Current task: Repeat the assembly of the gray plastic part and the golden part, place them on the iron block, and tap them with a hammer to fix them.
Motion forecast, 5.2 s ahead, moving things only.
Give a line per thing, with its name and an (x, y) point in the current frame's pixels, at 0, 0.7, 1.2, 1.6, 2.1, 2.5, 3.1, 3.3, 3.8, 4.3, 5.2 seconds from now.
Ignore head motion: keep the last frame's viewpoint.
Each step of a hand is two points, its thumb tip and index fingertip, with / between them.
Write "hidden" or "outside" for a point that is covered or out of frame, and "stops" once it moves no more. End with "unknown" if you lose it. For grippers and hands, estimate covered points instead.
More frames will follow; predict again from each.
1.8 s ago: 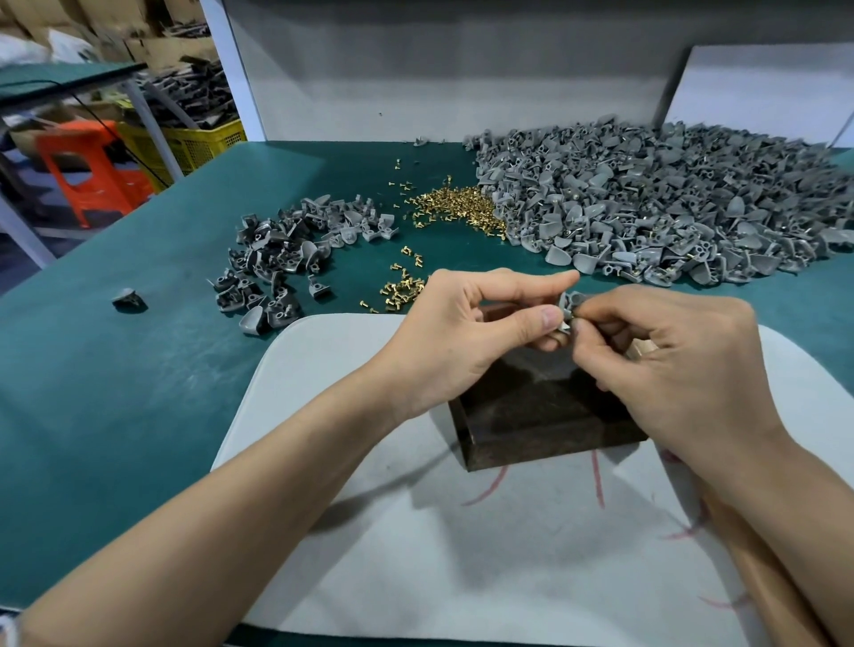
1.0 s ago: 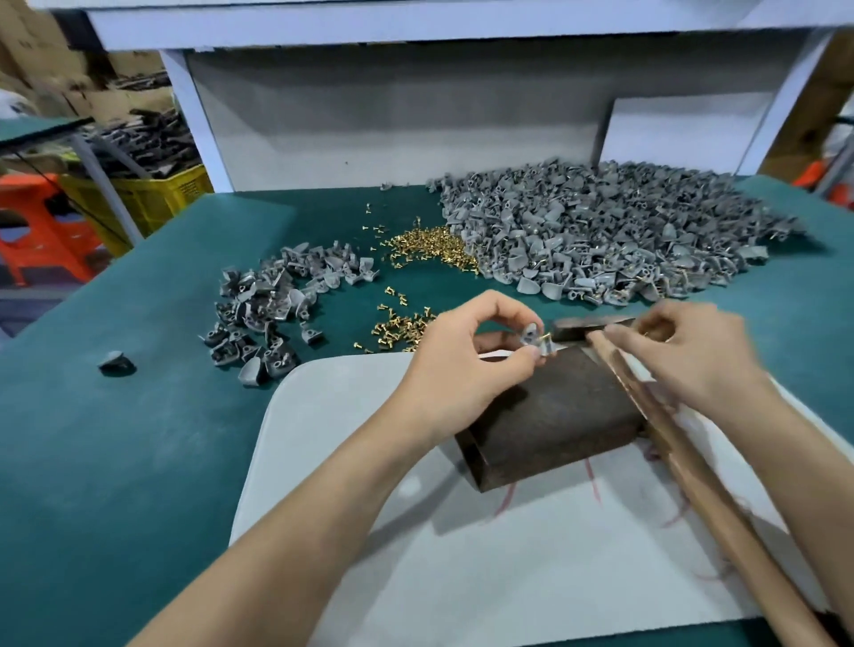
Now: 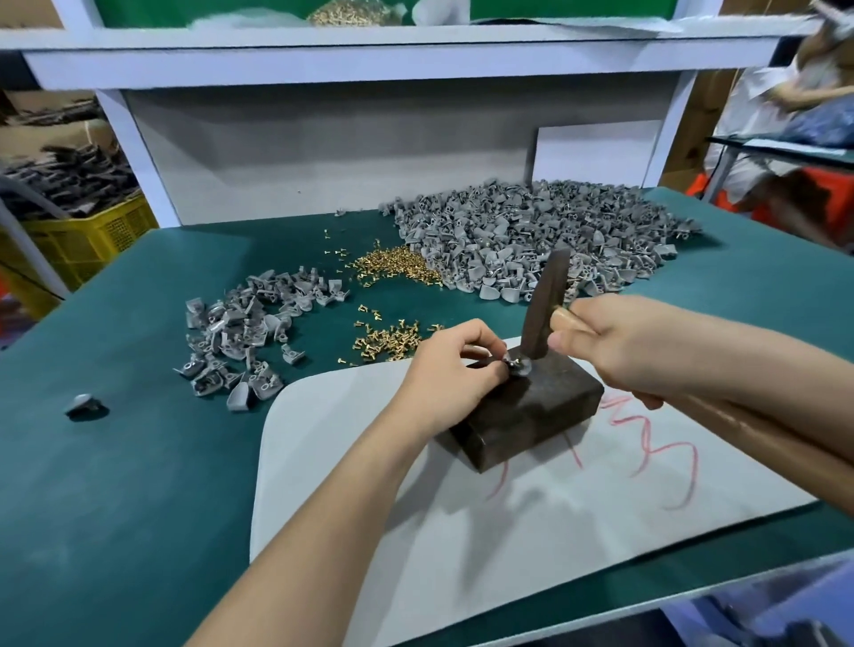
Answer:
wooden-handled hammer: (714, 416) (727, 420) (725, 446) (740, 405) (673, 407) (631, 393) (622, 422) stops
small golden rivet: hidden hidden hidden hidden hidden hidden hidden hidden (463, 327) (517, 303) hidden
left hand: (506, 366)/(503, 360) (508, 368)/(509, 364) (509, 366)/(508, 363) (509, 366)/(509, 364) (506, 360)/(507, 364) (492, 361)/(496, 362) (490, 192)/(483, 209) (458, 303)/(453, 291) (461, 314)/(470, 309) (511, 312)/(526, 310) (383, 313)/(398, 305)
right hand: (544, 332)/(584, 346) (548, 308)/(586, 336) (554, 317)/(594, 348) (575, 273)/(606, 305) (553, 317)/(564, 343) (514, 332)/(531, 357) (518, 319)/(531, 339) (523, 318)/(546, 341) (526, 303)/(536, 304) (518, 317)/(523, 306) (520, 319)/(525, 313)

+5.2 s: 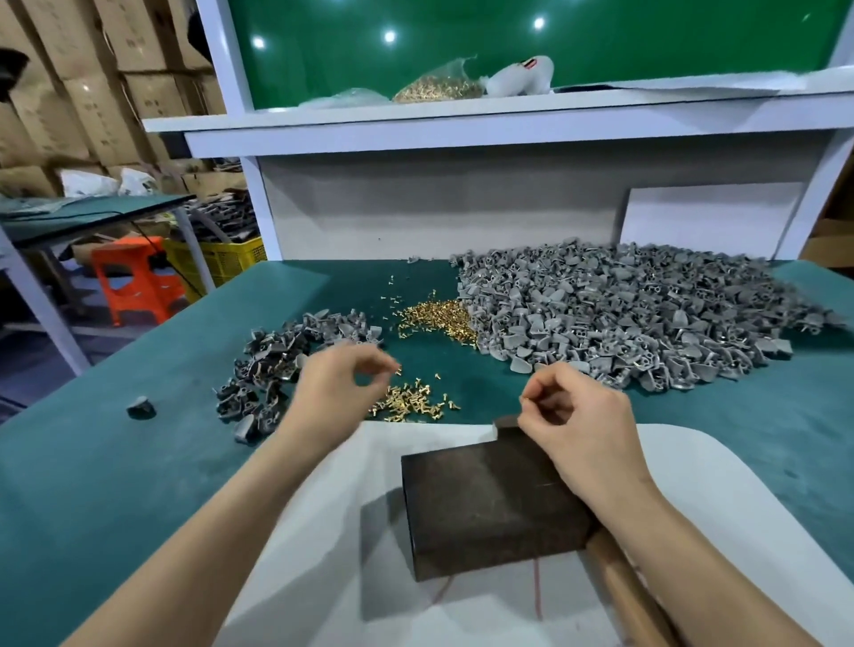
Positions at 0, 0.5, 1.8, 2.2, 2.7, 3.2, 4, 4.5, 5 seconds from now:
left hand: (384, 373)/(399, 367) (491, 427)/(472, 402) (476, 411)/(475, 391) (485, 432)/(483, 397) (487, 433)/(481, 402) (486, 438)/(480, 411) (487, 432)/(491, 402) stops
right hand: (523, 407)/(523, 402) (486, 410)/(491, 409) (483, 408)/(484, 412) (485, 406)/(484, 404) (484, 410)/(486, 418) (483, 417)/(485, 430) (491, 426)/(491, 430) (495, 429)/(498, 435) (492, 426)/(485, 428)

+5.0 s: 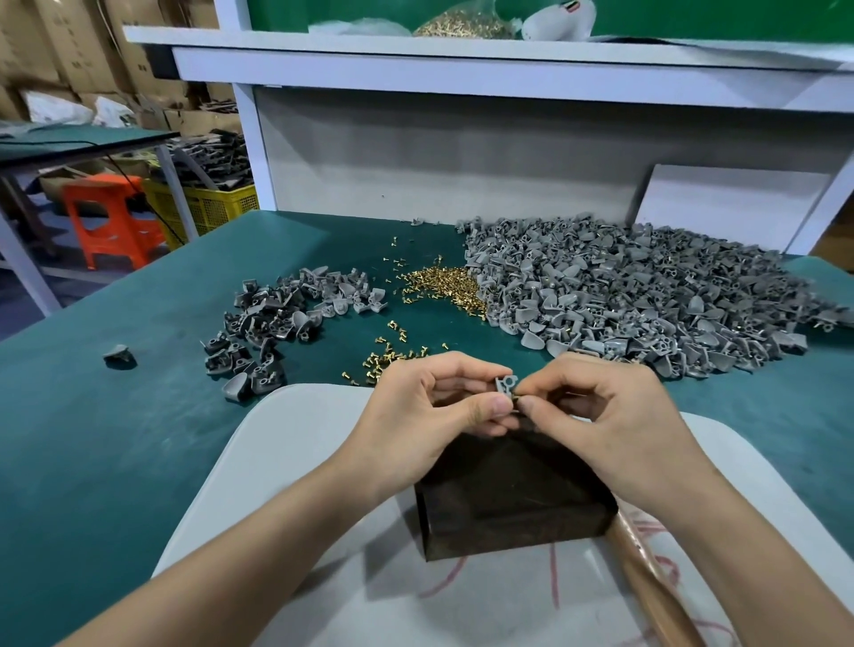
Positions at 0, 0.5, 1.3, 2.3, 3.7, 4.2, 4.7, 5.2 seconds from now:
wooden-handled hammer: (630, 550) (630, 550) (636, 560) outside outside (720, 607) (678, 600) outside
gray plastic clip: (506, 388) (505, 389) (510, 426) (505, 446) (506, 441) (505, 444) (506, 424) (498, 435)
small golden rivet: (516, 399) (515, 400) (512, 423) (503, 440) (505, 437) (504, 440) (507, 428) (500, 440)
left hand: (507, 406)/(512, 380) (510, 411)/(514, 383) (505, 417)/(506, 410) (486, 442)/(489, 443) (490, 443)/(492, 451) (493, 437)/(488, 450) (479, 427)/(493, 425) (482, 427)/(499, 423)
right hand: (515, 403)/(511, 405) (510, 406)/(510, 409) (587, 465)/(593, 466) (533, 402)/(540, 462) (612, 351)/(599, 407) (639, 404)/(629, 440) (602, 422)/(595, 454) (530, 433)/(543, 416)

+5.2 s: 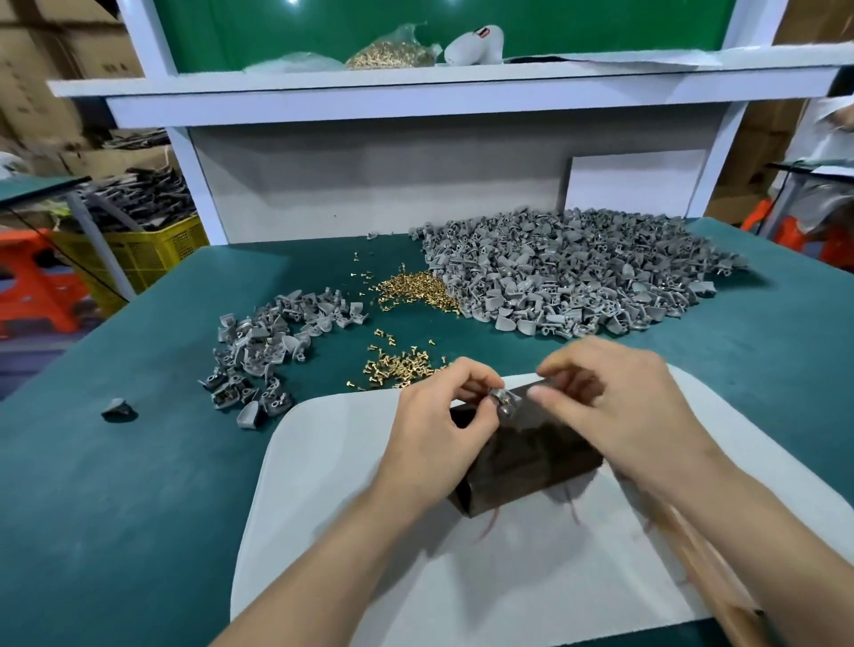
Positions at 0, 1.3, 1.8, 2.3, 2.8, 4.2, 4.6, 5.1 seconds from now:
gray plastic clip: (504, 400) (499, 389) (498, 392) (498, 379) (496, 378) (490, 368) stops
small golden rivet: (507, 404) hidden hidden hidden hidden hidden (501, 378) (502, 378)
left hand: (490, 398)/(504, 390) (494, 403)/(501, 386) (493, 403)/(500, 386) (499, 389)/(503, 369) (493, 381)/(492, 371) (493, 382)/(494, 365) stops
right hand: (529, 394)/(536, 378) (500, 401)/(507, 408) (501, 402)/(507, 408) (499, 391)/(501, 397) (487, 387)/(487, 397) (491, 375)/(491, 379) (502, 376)/(498, 382) (503, 375)/(501, 384)

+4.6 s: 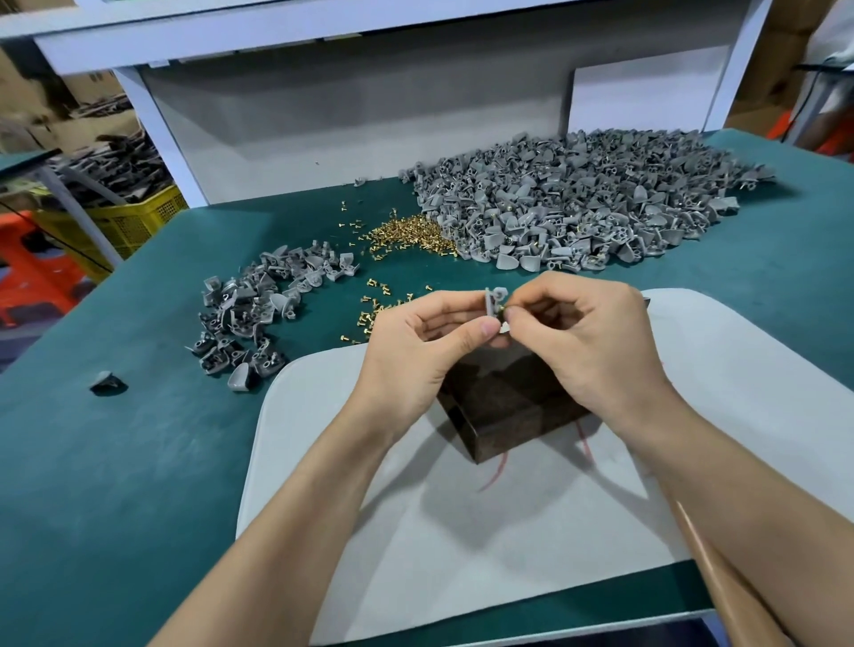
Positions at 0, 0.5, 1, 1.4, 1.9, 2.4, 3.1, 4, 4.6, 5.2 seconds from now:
gray plastic clip: (496, 304) (494, 302) (496, 307) (496, 309) (499, 315) (504, 327) (499, 318) (506, 318) (504, 320) (501, 311)
small golden rivet: (503, 315) (504, 314) (505, 320) (504, 321) (508, 327) (512, 336) (508, 326) (515, 326) (514, 328) (515, 318)
left hand: (495, 329)/(500, 300) (494, 322)/(500, 303) (494, 327)/(499, 309) (497, 331)/(500, 315) (501, 338)/(501, 326) (510, 353)/(505, 337) (505, 341)/(504, 323) (511, 344)/(514, 327) (514, 347)/(509, 331) (514, 338)/(505, 317)
right hand: (505, 313)/(500, 319) (506, 311)/(504, 320) (508, 317)/(505, 325) (507, 318)/(509, 328) (508, 330)/(514, 337) (507, 339)/(515, 348) (504, 323)/(507, 327) (510, 324)/(516, 334) (510, 327)/(519, 337) (526, 305)/(509, 324)

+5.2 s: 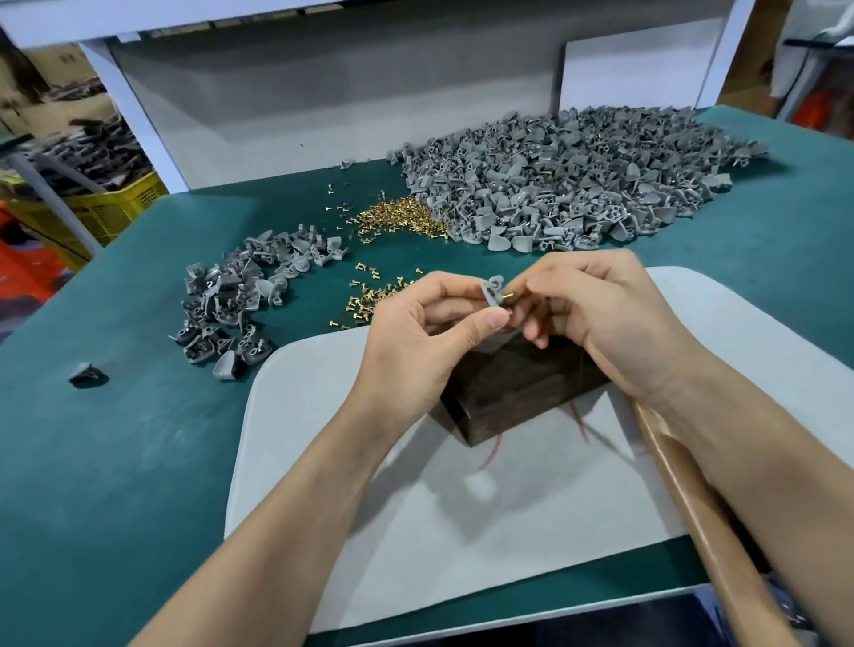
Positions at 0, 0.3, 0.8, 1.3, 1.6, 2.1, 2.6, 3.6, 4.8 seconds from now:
wooden-handled hammer: (673, 464) (673, 464) (673, 464) (686, 418) (787, 343) (727, 392) (715, 403) (659, 385) (638, 390)
gray plastic clip: (492, 291) (489, 289) (490, 290) (501, 331) (501, 331) (500, 327) (496, 325) (490, 311) (490, 305)
small golden rivet: (507, 297) (504, 294) (502, 293) (503, 323) (501, 323) (497, 321) (495, 321) (492, 309) hidden
left hand: (506, 318)/(497, 297) (503, 314)/(497, 285) (502, 312)/(493, 290) (496, 329)/(497, 333) (489, 330)/(486, 326) (484, 335)/(483, 333) (481, 336)/(481, 337) (479, 311)/(486, 304) (489, 315)/(494, 318)
right hand: (519, 284)/(502, 304) (514, 289)/(503, 305) (517, 281)/(506, 296) (590, 306)/(624, 323) (610, 232)/(622, 259) (530, 242)/(565, 297) (507, 264)/(541, 298) (520, 275)/(561, 290) (496, 331)/(515, 328)

